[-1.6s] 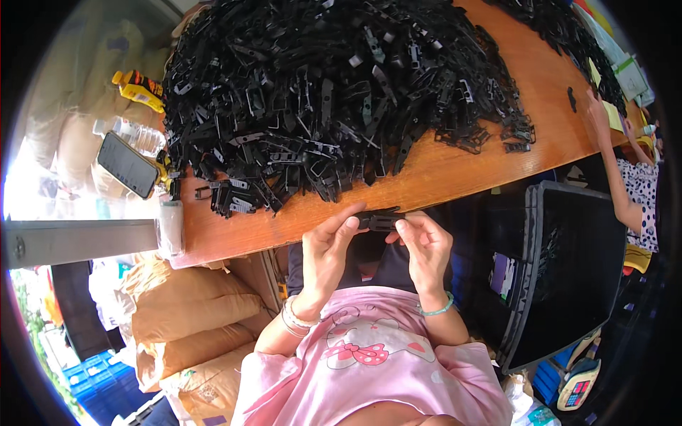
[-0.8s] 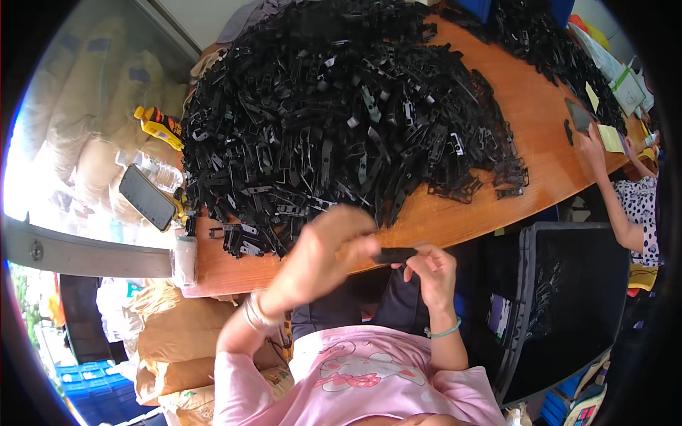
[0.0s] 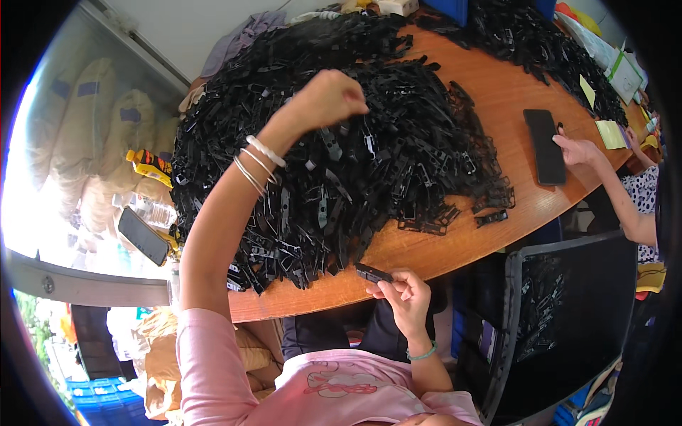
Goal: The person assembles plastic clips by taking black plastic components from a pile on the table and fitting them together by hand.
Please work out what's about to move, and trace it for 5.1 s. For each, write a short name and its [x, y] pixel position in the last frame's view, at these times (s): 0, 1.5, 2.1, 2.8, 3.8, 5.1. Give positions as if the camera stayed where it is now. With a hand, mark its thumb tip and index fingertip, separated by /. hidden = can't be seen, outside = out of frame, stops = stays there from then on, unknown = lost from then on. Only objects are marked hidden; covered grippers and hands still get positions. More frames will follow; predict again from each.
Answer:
black plastic clip body: [374, 274] [334, 312] [339, 338] hidden hidden hidden
curved black plastic clip lever: hidden [321, 295] [330, 330] hidden hidden hidden
black U-shaped clip piece: [205, 269] [205, 269] [205, 269] [205, 271] [335, 297] [391, 283]
left hand: [357, 102]/[359, 96] [300, 311]/[310, 281] [327, 347]/[328, 321] [207, 279]/[205, 271] [338, 307]/[337, 284] [354, 269]/[347, 266]
right hand: [380, 282]/[384, 279] [344, 316]/[348, 307] [342, 339]/[343, 318] [357, 325]/[356, 318] [397, 264]/[398, 261] [398, 289]/[403, 284]

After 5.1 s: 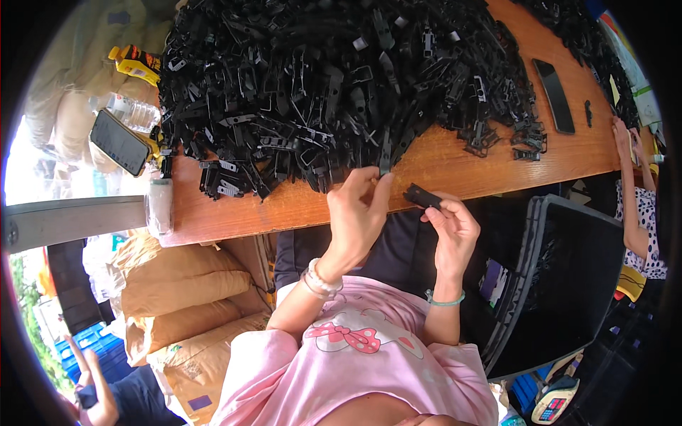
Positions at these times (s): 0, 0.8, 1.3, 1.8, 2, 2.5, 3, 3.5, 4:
black U-shaped clip piece: [423, 198] [406, 206] [388, 210] [371, 217] [391, 215] [417, 203] [415, 190] stops
narrow black plastic clip strip: [385, 160] [383, 195] [390, 201] hidden hidden hidden hidden hidden hidden
curved black plastic clip lever: hidden hidden hidden hidden hidden hidden hidden [484, 1] [387, 18]
left hand: [385, 175]/[376, 172] [354, 195]/[365, 196] [367, 199]/[372, 229] [384, 230]/[384, 224] [393, 225]/[395, 220] [404, 56]/[407, 54] [492, 40]/[498, 35] [466, 26]/[474, 18] [389, 33]/[376, 20]
right hand: [429, 207]/[434, 202] [417, 214]/[420, 208] [405, 217]/[408, 215] [388, 233]/[391, 215] [402, 224]/[404, 206] [421, 208]/[419, 194] [414, 199]/[414, 185] [413, 199]/[412, 186] [421, 194]/[420, 181]

